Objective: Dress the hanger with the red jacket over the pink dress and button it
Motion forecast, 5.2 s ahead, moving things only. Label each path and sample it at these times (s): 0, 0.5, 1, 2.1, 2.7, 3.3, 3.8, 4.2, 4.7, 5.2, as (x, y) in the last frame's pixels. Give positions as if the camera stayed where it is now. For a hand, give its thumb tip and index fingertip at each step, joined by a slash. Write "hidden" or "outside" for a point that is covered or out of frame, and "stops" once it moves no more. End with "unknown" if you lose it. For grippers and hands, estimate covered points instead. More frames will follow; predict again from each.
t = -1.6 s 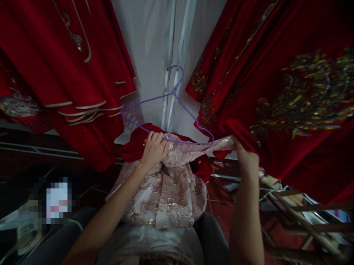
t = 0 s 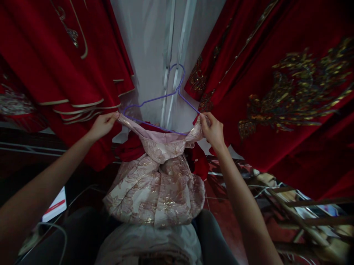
small red jacket: (134, 146) (134, 146) (134, 146) (130, 142) (135, 126) (138, 125) (160, 120) (164, 117) (166, 120) (167, 121)
right hand: (202, 116)/(199, 118) (203, 115)/(200, 117) (203, 115)/(200, 117) (201, 117)/(198, 118) (204, 113)/(202, 119) (172, 119)/(176, 125) (186, 109)/(187, 105) (214, 110)/(211, 104) (234, 122)/(230, 113) (226, 129)/(225, 120)

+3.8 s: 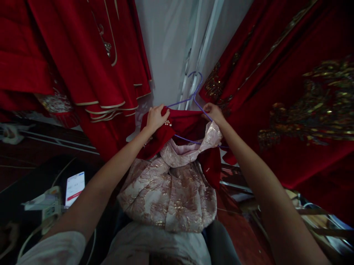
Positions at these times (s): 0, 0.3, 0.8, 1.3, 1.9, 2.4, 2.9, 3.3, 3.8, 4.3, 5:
small red jacket: (180, 124) (183, 122) (185, 124) (185, 125) (185, 125) (186, 123) (186, 129) (184, 134) stops
purple wire hanger: (190, 116) (193, 116) (194, 117) (193, 117) (191, 113) (192, 100) stops
left hand: (168, 110)/(165, 111) (165, 114)/(165, 112) (167, 119)/(166, 116) (169, 120)/(167, 116) (167, 119)/(165, 116) (158, 133)/(158, 126) (181, 127)/(183, 123) (180, 133)/(178, 129) (180, 136)/(183, 132) (182, 136)/(184, 133) (183, 137)/(185, 133)
right hand: (201, 114)/(203, 110) (231, 116)/(228, 110) (254, 130)/(250, 120) (244, 137)/(244, 127) (196, 141)/(193, 135) (214, 133)/(214, 124) (187, 132)/(189, 129) (186, 133)/(185, 128) (188, 131)/(184, 125) (187, 134)/(185, 124) (185, 140)/(192, 124)

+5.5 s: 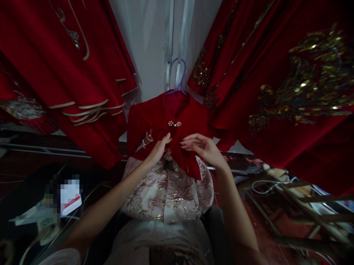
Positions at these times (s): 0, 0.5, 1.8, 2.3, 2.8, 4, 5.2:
left hand: (171, 135)/(176, 140) (168, 144)/(166, 151) (153, 135)/(153, 132) (149, 139)/(149, 134) (148, 154)/(147, 150) (154, 157)/(155, 155) (154, 156)/(155, 154)
right hand: (189, 144)/(186, 140) (167, 152)/(170, 148) (158, 134)/(155, 134) (168, 142)/(166, 139) (168, 155)/(169, 148) (159, 155)/(159, 154) (160, 155)/(158, 152)

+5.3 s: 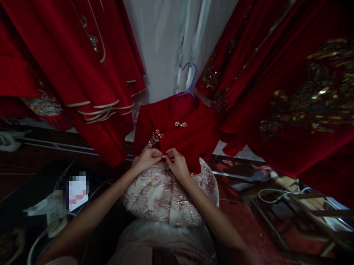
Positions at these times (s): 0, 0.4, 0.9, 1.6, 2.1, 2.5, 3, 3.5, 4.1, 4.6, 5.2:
left hand: (161, 157)/(162, 156) (160, 156)/(161, 151) (163, 158)/(161, 156) (161, 141)/(161, 142) (163, 134)/(164, 136) (178, 128)/(178, 126) (185, 127)/(183, 125) (184, 123)/(184, 122) (182, 122)/(184, 122) (182, 123)/(185, 121) (182, 123)/(187, 120)
right hand: (167, 157)/(166, 154) (168, 155)/(168, 153) (170, 157)/(169, 155) (174, 162)/(177, 161) (178, 162)/(180, 160) (184, 173)/(183, 170) (188, 173)/(189, 169) (188, 147)/(188, 140) (189, 118)/(192, 113) (190, 123)/(192, 118) (189, 123)/(191, 118)

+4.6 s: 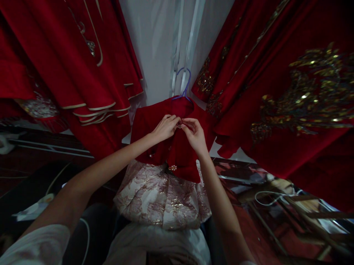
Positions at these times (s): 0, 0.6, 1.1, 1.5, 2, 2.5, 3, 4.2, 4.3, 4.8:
pink brocade dress: (164, 190) (164, 190) (164, 190) (164, 190) (164, 190) (165, 178) (167, 180) (169, 181) stops
small red jacket: (174, 138) (174, 138) (176, 121) (174, 117) (174, 116) (172, 122) (146, 142) stops
right hand: (183, 125)/(185, 121) (182, 125)/(185, 121) (176, 120)/(194, 115) (193, 117)/(205, 113) (196, 119)/(208, 116) (207, 116)/(214, 123) (219, 118)/(218, 119) (226, 141)/(226, 143) (231, 140)/(231, 143) (235, 136)/(234, 136)

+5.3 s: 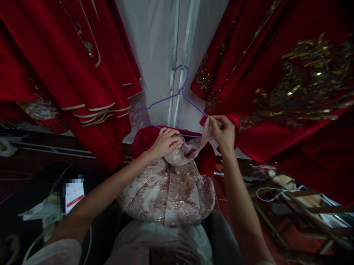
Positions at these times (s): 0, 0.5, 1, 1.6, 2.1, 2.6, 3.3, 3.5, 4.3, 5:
small red jacket: (146, 140) (146, 140) (146, 140) (146, 140) (146, 140) (139, 143) (140, 144) (140, 144) (139, 139) (147, 127)
left hand: (181, 143)/(181, 143) (147, 118)/(147, 119) (132, 118)/(133, 120) (146, 108)/(147, 111) (143, 121)/(142, 121) (146, 134)/(147, 140) unknown
right hand: (213, 118)/(210, 119) (210, 111)/(209, 112) (211, 111)/(210, 111) (210, 112)/(209, 113) (209, 113)/(209, 114) (209, 112)/(209, 114) (208, 113)/(209, 114) (209, 113)/(209, 114) (211, 115)/(211, 116) (209, 117)/(210, 120)

